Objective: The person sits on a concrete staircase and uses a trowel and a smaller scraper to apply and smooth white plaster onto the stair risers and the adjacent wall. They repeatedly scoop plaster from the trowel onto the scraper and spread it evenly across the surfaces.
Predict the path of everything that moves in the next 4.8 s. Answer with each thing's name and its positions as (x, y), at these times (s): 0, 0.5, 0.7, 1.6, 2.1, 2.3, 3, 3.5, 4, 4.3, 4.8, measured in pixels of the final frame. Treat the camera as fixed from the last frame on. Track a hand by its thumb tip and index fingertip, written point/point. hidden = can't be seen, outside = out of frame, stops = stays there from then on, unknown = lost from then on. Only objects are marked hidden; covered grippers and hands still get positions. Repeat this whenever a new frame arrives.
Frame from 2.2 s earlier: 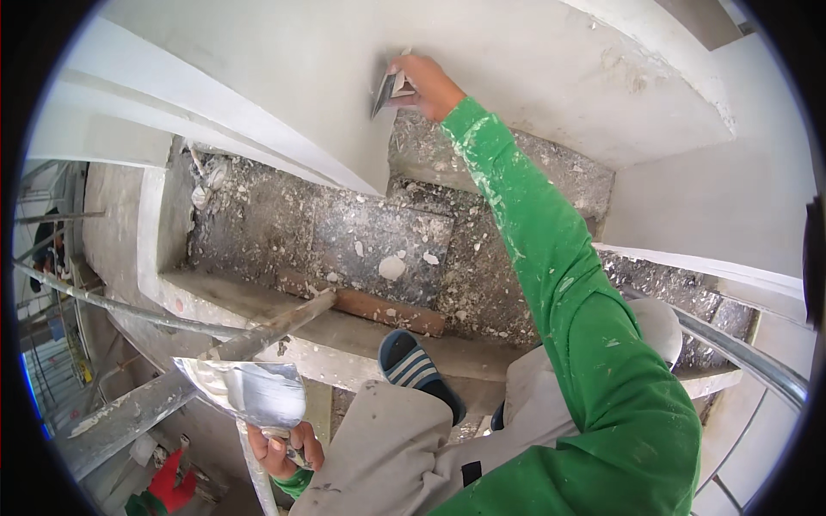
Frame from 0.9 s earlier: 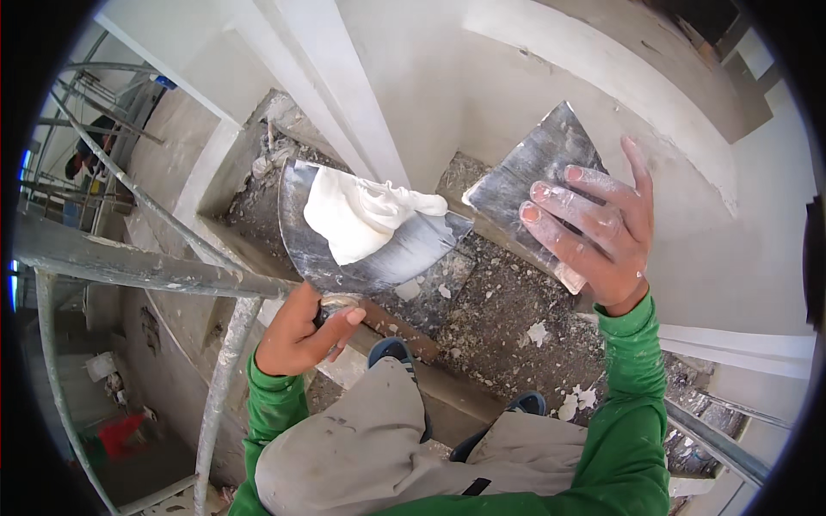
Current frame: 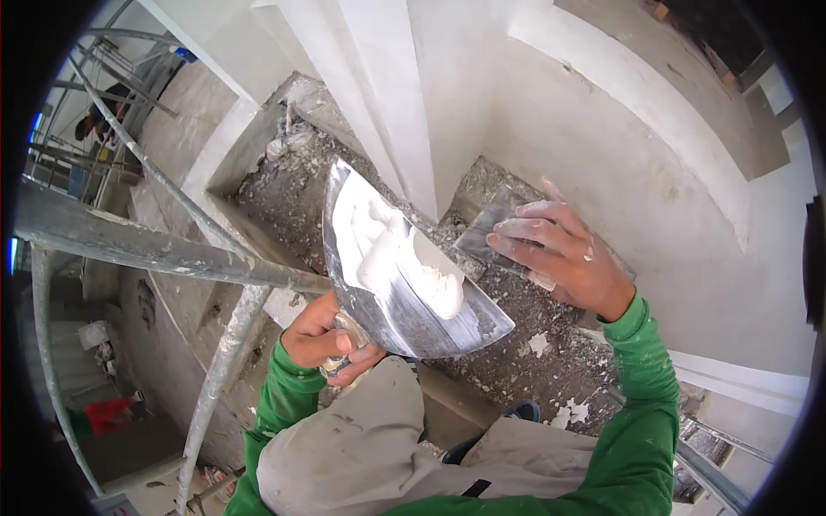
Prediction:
wide steel trowel with handle: (398, 281) (351, 227) (256, 223) (249, 259) (262, 252) (281, 242) (262, 260) (247, 278) (274, 271) (315, 263) (357, 338)
rectangular steel scraper: (506, 235) (487, 219) (471, 209) (473, 175) (477, 127) (485, 83) (498, 186) (473, 172) (482, 121) (494, 41) (428, 305)
left hand: (356, 336)/(387, 310) (358, 305)/(358, 269) (291, 290)/(284, 255) (265, 311)/(253, 280) (271, 306)/(267, 281) (286, 298)/(283, 270) (272, 319)/(266, 293) (259, 330)/(250, 299) (282, 324)/(276, 295) (315, 322)/(315, 287) (317, 359)/(366, 329)
right hand: (530, 267)/(507, 252) (495, 264)/(475, 250) (491, 226)/(482, 206) (481, 162)/(480, 161) (489, 109)/(487, 112) (495, 62)/(493, 63) (502, 181)/(503, 174) (481, 162)/(480, 161) (496, 102)/(494, 103) (506, 15)/(493, 22) (462, 340)/(432, 308)

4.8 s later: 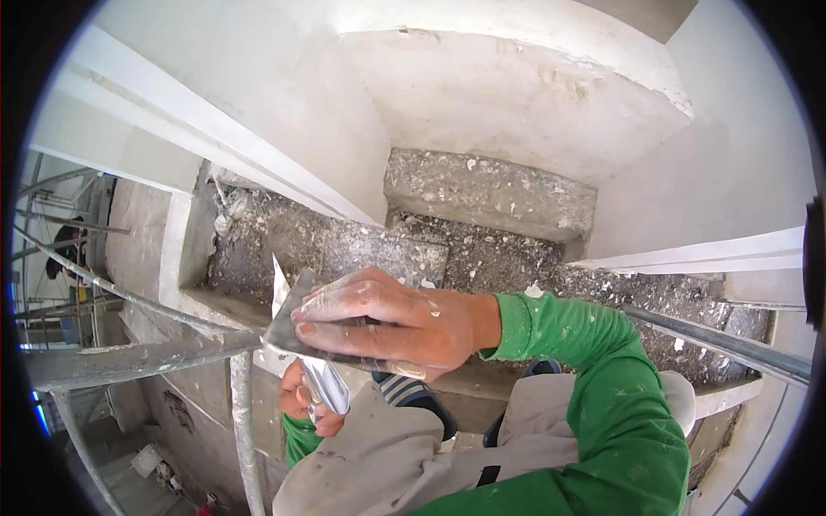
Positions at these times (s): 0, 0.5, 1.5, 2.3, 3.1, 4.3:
wide steel trowel with handle: (312, 368) (367, 302) (304, 284) (246, 309) (239, 315) (279, 348)
rectangular steel scraper: (316, 325) (408, 296) (421, 212) (406, 189) (368, 161) (418, 178)
left hand: (287, 398)/(316, 357) (347, 326)/(348, 287) (335, 345)/(332, 326) (281, 351)/(278, 346) (267, 358)/(266, 351) (281, 395)/(288, 358)
right hand: (368, 344)/(317, 327) (416, 284)/(401, 270) (422, 252)/(396, 246) (416, 178)/(413, 178) (365, 152)/(365, 152) (419, 168)/(423, 170)

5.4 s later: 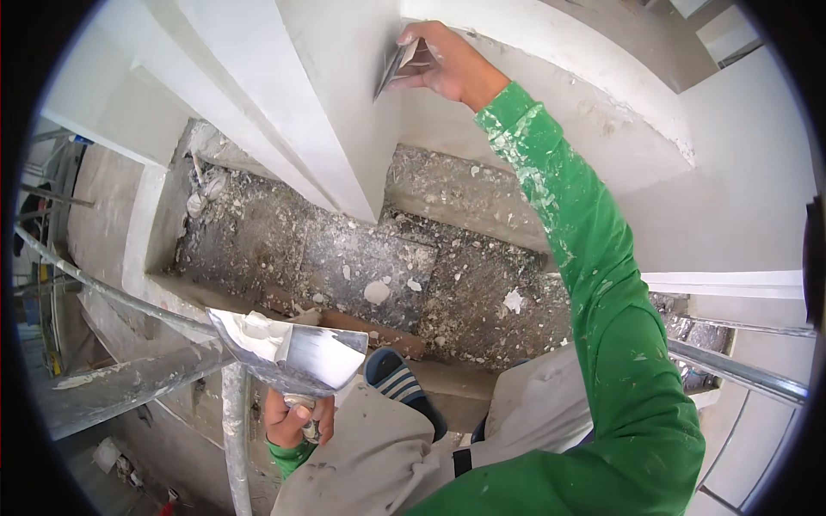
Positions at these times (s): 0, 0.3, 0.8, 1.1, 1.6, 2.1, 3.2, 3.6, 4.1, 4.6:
wide steel trowel with handle: (292, 355) (309, 334) (283, 375) (265, 392) (305, 351) (340, 326) (403, 330) (435, 327) (365, 336) (327, 361)
rectangular steel scraper: (392, 67) (398, 30) (397, 185) (380, 191) (385, 113) (419, 279) (472, 357) (466, 217) (436, 197) (405, 163)
left hand: (301, 408)/(310, 373) (319, 391)/(327, 356) (302, 425)/(297, 386) (292, 435)/(282, 399) (315, 408)/(319, 366) (317, 382)/(346, 341) (366, 375)/(394, 373) (410, 377)/(407, 369) (366, 387)/(368, 368) (340, 401)/(335, 382)
right hand: (408, 44)/(403, 48) (415, 37)/(411, 36) (404, 192)/(404, 181) (393, 180)/(392, 175) (393, 84)/(387, 88) (432, 287)/(391, 235) (506, 391)/(443, 337) (455, 201)/(428, 226) (444, 186)/(440, 185) (411, 156)/(410, 152)

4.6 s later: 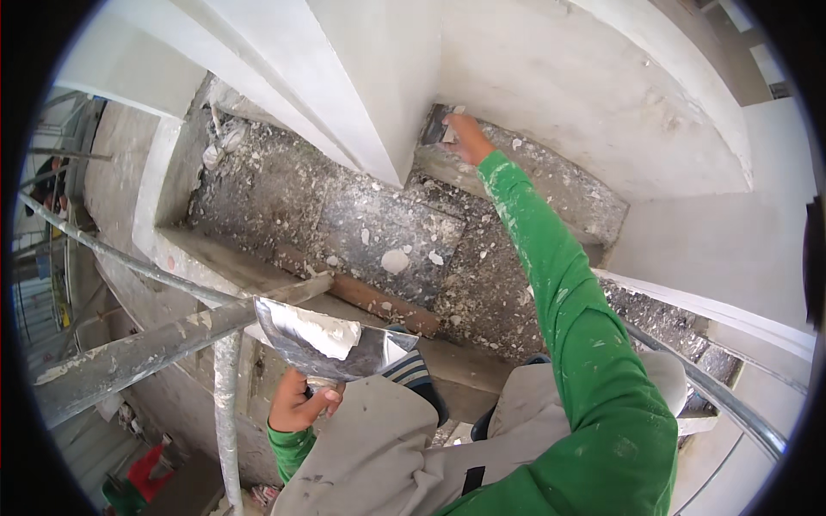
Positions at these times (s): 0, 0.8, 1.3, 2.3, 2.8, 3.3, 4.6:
wide steel trowel with handle: (328, 344) (320, 347) (349, 327) (291, 373) (279, 378) (315, 349) (390, 305)
rectangular steel scraper: (440, 125) (430, 100) outside (451, 163) (447, 145) (413, 49) (547, 363)
left hand: (337, 390)/(334, 368) (328, 394)/(324, 372) (347, 381)/(351, 358) (305, 427)/(304, 385) (298, 427)/(284, 374) (317, 412)/(312, 351) (377, 319)/(378, 302)
right hand: (447, 118)/(446, 114) (438, 88)/(436, 86) outside (451, 174)/(451, 158) (447, 146)/(446, 139) outside/(411, 10) (602, 317)/(570, 289)

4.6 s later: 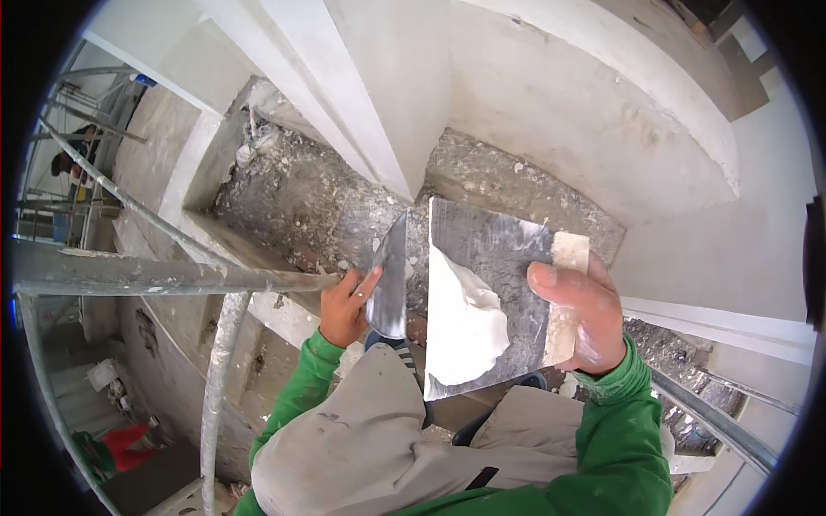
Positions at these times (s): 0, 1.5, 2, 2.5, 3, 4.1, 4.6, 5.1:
wide steel trowel with handle: (388, 284) (289, 284) (321, 265) (330, 336) (373, 299) (321, 295) (287, 299) (298, 291)
rectangular steel scraper: (497, 297) (438, 156) (401, 35) (349, 270) (449, 286) (462, 152) (442, 145) (446, 110)
left hand: (376, 297)/(378, 277) (290, 333)/(299, 309) (313, 319)/(326, 293) (301, 340)/(324, 325) (359, 283)/(366, 273) (313, 341)/(329, 310) (283, 344)/(297, 326) (294, 336)/(310, 317)
right hand: (543, 256)/(517, 235) (443, 146)/(443, 145) (411, 6)/(406, 20) (378, 300)/(342, 242) (455, 260)/(437, 255) (471, 145)/(471, 144) (449, 134)/(448, 131) (456, 91)/(455, 90)

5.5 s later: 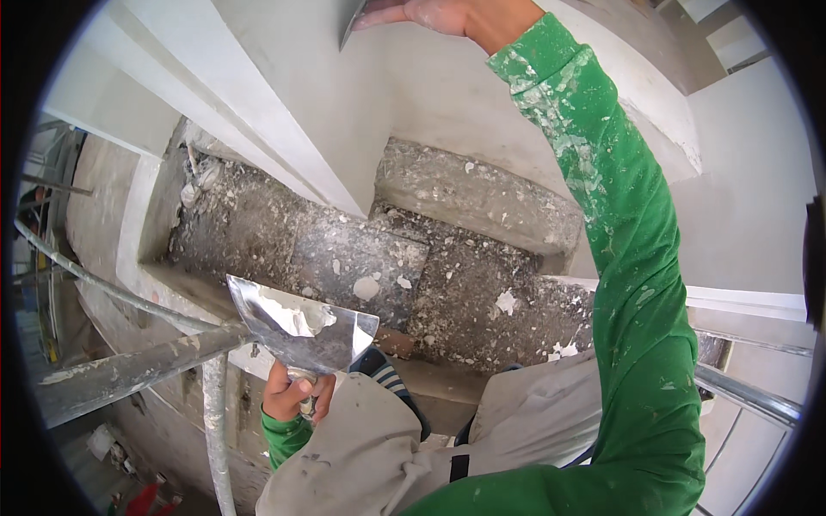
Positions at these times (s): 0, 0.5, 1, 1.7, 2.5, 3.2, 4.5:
wide steel trowel with handle: (305, 329) (304, 381) (334, 345) (311, 332) (332, 356) (271, 354) (274, 340)
rectangular steel scraper: (351, 19) (311, 329) (381, 333) (398, 215) (346, 320) (367, 223) (388, 226)
left hand: (307, 381)/(317, 353) (290, 402)/(310, 371) (322, 334)/(319, 315) (320, 356)/(314, 342) (307, 383)/(331, 363) (277, 396)/(277, 356) (283, 387)/(285, 354)
right hand: outside (362, 330)/(311, 307) (390, 308)/(378, 303) (401, 231)/(398, 209) (373, 342)/(339, 315) (358, 235)/(357, 231) (391, 229)/(396, 217)

